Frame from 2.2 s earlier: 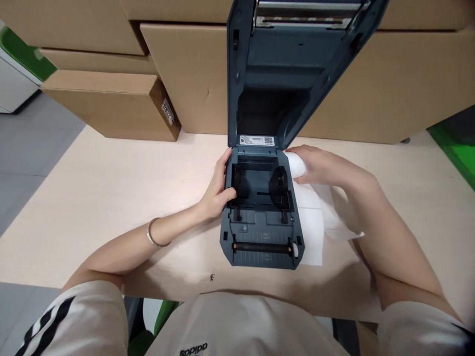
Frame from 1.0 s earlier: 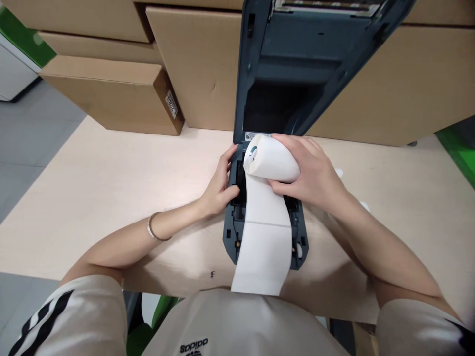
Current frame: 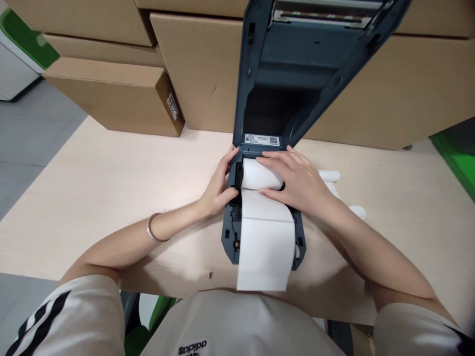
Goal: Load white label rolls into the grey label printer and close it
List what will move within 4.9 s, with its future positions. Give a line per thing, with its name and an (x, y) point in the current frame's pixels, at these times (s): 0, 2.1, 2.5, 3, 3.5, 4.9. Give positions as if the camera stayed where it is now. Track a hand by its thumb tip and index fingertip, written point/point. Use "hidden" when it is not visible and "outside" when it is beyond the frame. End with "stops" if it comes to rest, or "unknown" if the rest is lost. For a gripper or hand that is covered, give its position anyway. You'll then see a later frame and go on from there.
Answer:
grey label printer's hinged lid: (303, 64) (303, 64) (299, 68) (295, 121) (289, 189) (277, 207)
left hand: (238, 197)/(237, 151) (232, 185)/(230, 145) (220, 170)/(228, 142) (212, 163)/(225, 130) (200, 155)/(244, 136) (264, 268)/(289, 189)
right hand: (261, 184)/(253, 162) (284, 286)/(268, 248) (309, 138)/(316, 112) unknown

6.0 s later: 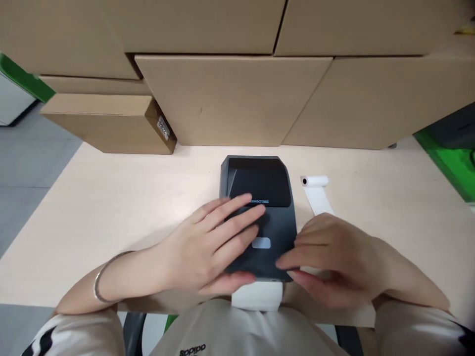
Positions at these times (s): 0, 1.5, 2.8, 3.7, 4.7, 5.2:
grey label printer's hinged lid: (258, 218) (259, 216) (259, 214) (277, 103) (272, 93) (272, 93)
left hand: (256, 281)/(253, 233) (233, 233)/(235, 214) (217, 256)/(251, 203) (224, 181)/(221, 161) (230, 207)/(224, 163) (232, 205)/(225, 165)
right hand: (286, 266)/(286, 273) (320, 223)/(290, 189) (297, 217)/(266, 177) (309, 161)/(305, 120) (255, 200)/(247, 181) (250, 204)/(244, 177)

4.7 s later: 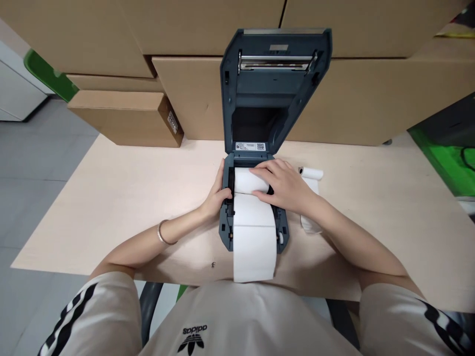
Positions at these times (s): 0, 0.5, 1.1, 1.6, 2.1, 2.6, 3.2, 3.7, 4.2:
wide white label roll: (252, 180) (251, 181) (252, 182) (256, 173) (307, 161) (291, 168) (292, 172) stops
small narrow white paper roll: (312, 173) (312, 173) (312, 173) (312, 173) (324, 171) (335, 170) (352, 167) (256, 177) (246, 186)
left hand: (231, 195)/(226, 156) (233, 193)/(227, 157) (220, 199)/(236, 189) (220, 198)/(224, 194) (221, 198)/(223, 195) (222, 196)/(225, 196) stops
right hand: (254, 188)/(247, 172) (249, 193)/(244, 169) (249, 196)/(243, 172) (255, 190)/(248, 162) (303, 174)/(300, 151) (291, 176)/(285, 154) (343, 176)/(339, 170) (255, 183)/(249, 173) (257, 200)/(244, 196)

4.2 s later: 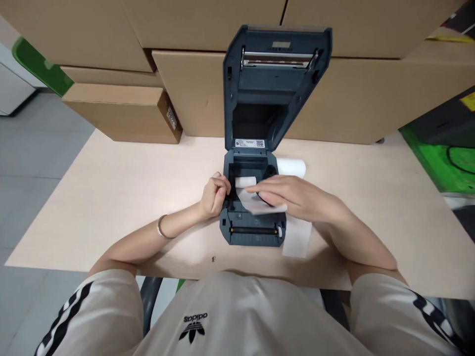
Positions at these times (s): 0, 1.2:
right hand: (258, 196)/(244, 192) (258, 236)/(249, 228)

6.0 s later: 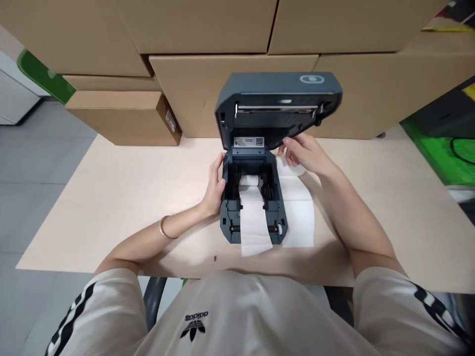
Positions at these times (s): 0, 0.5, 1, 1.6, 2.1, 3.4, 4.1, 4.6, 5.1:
grey label printer's hinged lid: (271, 109) (263, 86) stops
wide white label roll: (291, 166) (291, 166) (291, 166) (291, 166) (291, 166) (256, 170) (251, 180) stops
small narrow white paper roll: (249, 180) (249, 180) (247, 180) (321, 145) hidden hidden (304, 169) stops
left hand: (221, 181)/(222, 155) (224, 190)/(239, 179) (225, 187)/(233, 182) (225, 186)/(228, 190) stops
right hand: (279, 135)/(280, 148) (276, 121)/(282, 149) (245, 183)/(242, 179) (314, 153)/(317, 144) unknown

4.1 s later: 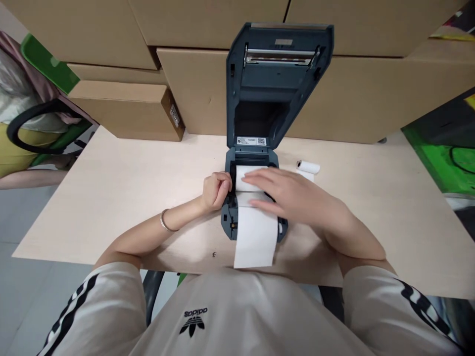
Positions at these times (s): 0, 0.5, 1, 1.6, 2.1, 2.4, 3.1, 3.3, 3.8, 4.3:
grey label printer's hinged lid: (272, 84) (272, 84) (272, 84) (272, 84) (278, 113) (260, 189) (258, 190) (258, 190) (259, 189) hidden
left hand: (227, 184)/(230, 186) (225, 182)/(230, 186) (226, 182)/(231, 186) (208, 164)/(213, 162) (204, 160)/(212, 146) (207, 187)/(227, 161) (229, 200)/(242, 183) (224, 199)/(236, 169) (227, 191)/(235, 154) (233, 174)/(225, 148)
right hand: (250, 199)/(239, 185) (257, 256)/(246, 221) (244, 236)/(239, 209) (301, 125)/(304, 116) (336, 96)/(281, 111) (275, 193)/(255, 144) unknown

